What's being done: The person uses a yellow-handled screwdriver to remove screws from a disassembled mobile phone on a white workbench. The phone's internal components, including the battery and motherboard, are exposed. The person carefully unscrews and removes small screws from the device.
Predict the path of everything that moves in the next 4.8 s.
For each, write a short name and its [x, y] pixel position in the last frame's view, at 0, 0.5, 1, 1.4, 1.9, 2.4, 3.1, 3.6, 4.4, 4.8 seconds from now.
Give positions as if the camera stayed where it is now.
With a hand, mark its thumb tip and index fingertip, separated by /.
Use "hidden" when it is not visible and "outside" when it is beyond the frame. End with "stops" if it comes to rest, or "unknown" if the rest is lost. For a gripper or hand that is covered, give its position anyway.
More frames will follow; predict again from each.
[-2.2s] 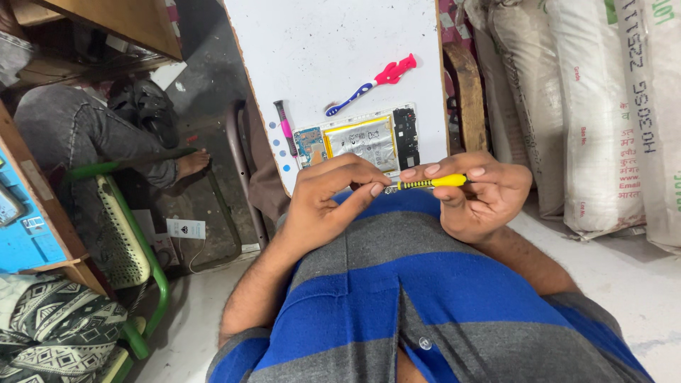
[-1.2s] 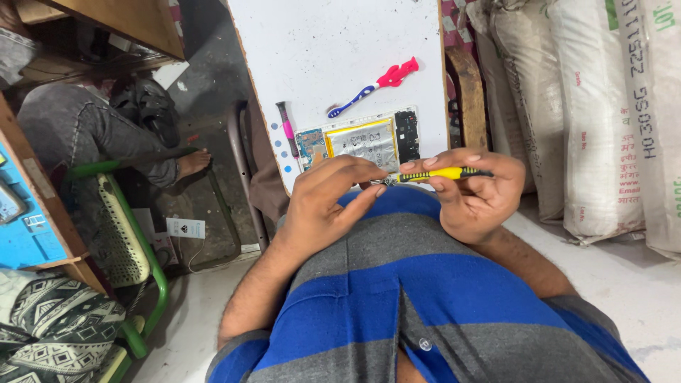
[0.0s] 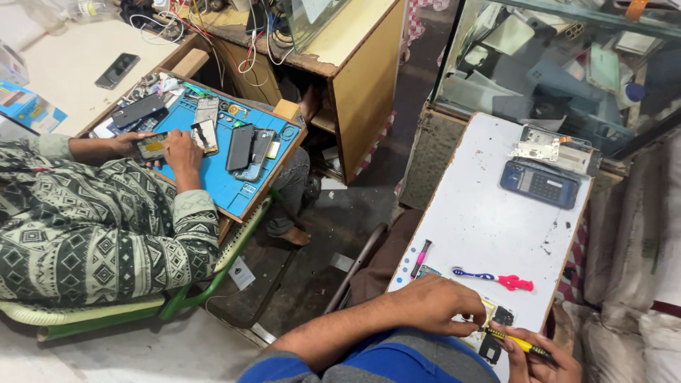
yellow and black screwdriver: [513, 340] [518, 338] [521, 337] [533, 336] [536, 337] [527, 330] [538, 336] [542, 335] stops
left hand: [474, 332]/[473, 326] [477, 331]/[477, 322] [480, 331]/[480, 318] [487, 329]/[483, 315] [477, 288]/[472, 285] [437, 244]/[440, 253] [457, 262]/[463, 266] [471, 284]/[473, 290] [478, 296]/[479, 301] [479, 298]/[482, 301]
right hand: [516, 336]/[513, 333] [517, 336]/[535, 325] [520, 335]/[547, 324] [533, 332]/[558, 327] [537, 330]/[561, 330] [526, 326]/[555, 320] [540, 331]/[564, 331] [542, 333]/[578, 341] [541, 330]/[575, 340] [544, 330]/[573, 346]

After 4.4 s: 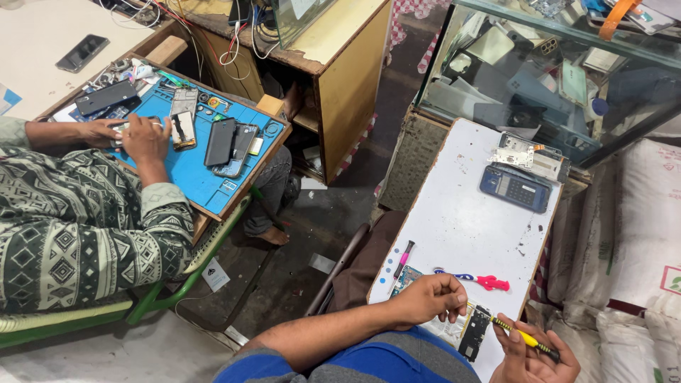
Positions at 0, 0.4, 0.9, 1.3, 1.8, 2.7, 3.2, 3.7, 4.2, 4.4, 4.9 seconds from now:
left hand: [463, 296]/[463, 301] [464, 299]/[466, 301] [465, 299]/[466, 303] [468, 297]/[468, 303] [468, 300]/[468, 304] [465, 304]/[464, 307] stops

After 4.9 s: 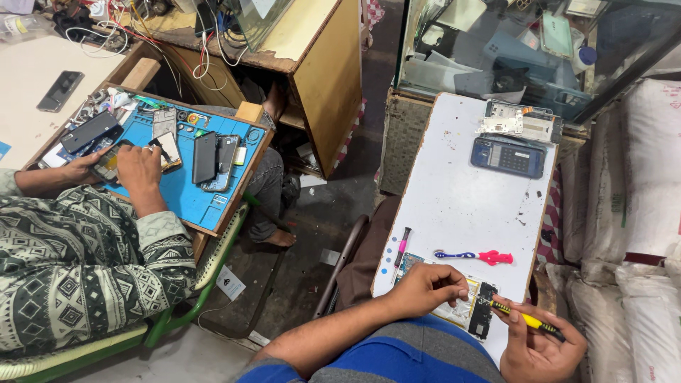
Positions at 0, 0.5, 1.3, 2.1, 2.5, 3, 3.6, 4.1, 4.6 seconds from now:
right hand: [517, 310]/[552, 313] [519, 312]/[555, 313] [516, 311]/[548, 309] [510, 314]/[543, 308] [505, 314]/[537, 307] stops

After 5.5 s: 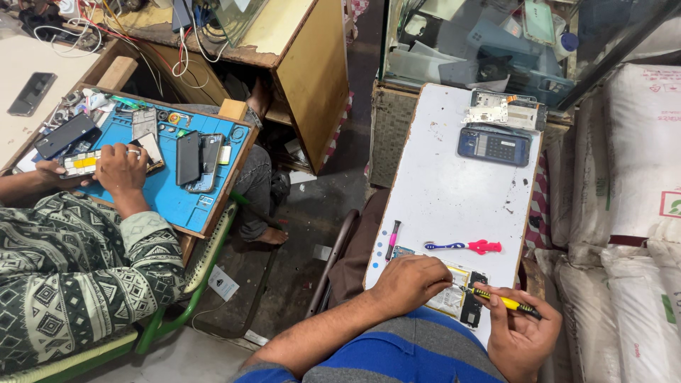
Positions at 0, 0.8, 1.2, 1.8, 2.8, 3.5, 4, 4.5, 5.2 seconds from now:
yellow and black screwdriver: [500, 300] [498, 301] [497, 300] [499, 299] [496, 299] [534, 315] [520, 302] [516, 293] [513, 292]
left hand: [451, 288]/[445, 281] [452, 291]/[446, 283] [450, 293]/[446, 283] [452, 293]/[447, 274] [452, 292]/[448, 282] [424, 274]/[429, 252] [435, 284]/[441, 271] stops
right hand: [495, 299]/[525, 291] [492, 299]/[520, 290] [491, 300]/[519, 290] [495, 299]/[522, 290] [490, 299]/[516, 289] [532, 314]/[576, 309] [513, 303]/[548, 297] [508, 295]/[536, 287] [505, 293]/[533, 286]

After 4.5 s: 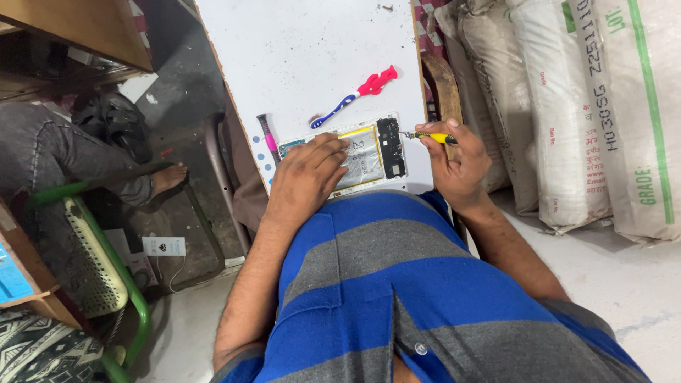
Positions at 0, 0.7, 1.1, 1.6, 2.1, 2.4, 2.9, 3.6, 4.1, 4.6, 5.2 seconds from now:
yellow and black screwdriver: [431, 136] [428, 136] [425, 134] [418, 137] [418, 137] [417, 135] [421, 132] [417, 136] [414, 133] [424, 138] [422, 145]
left hand: [345, 171]/[344, 155] [344, 169]/[343, 157] [345, 170]/[344, 156] [344, 170]/[342, 157] [343, 169]/[342, 155] [344, 171]/[342, 156] [344, 170]/[343, 156] [343, 170]/[341, 157] [338, 170]/[334, 166] [348, 180]/[345, 170] [348, 176]/[347, 167]
right hand: [426, 139]/[449, 120] [421, 138]/[446, 120] [426, 141]/[439, 117] [412, 140]/[420, 127] [401, 137]/[418, 124] [406, 135]/[418, 120] [407, 133]/[422, 117] [409, 136]/[419, 126] [416, 136]/[418, 124] [435, 145]/[425, 128] [443, 161]/[440, 152]

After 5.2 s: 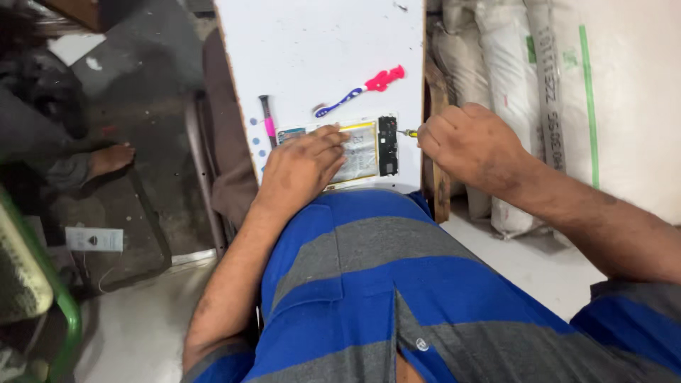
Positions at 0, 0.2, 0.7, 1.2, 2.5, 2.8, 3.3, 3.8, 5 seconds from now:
yellow and black screwdriver: [415, 134] [411, 131] [410, 130] [411, 128] [410, 129] [408, 126] [403, 125] [405, 126] [426, 107]
right hand: [434, 150]/[432, 142] [414, 146]/[426, 137] [438, 138]/[433, 132] [444, 137]/[437, 132] [443, 138]/[445, 139] [425, 138]/[428, 138] [431, 143]/[426, 137] [425, 142]/[421, 134] [430, 116]/[422, 111]

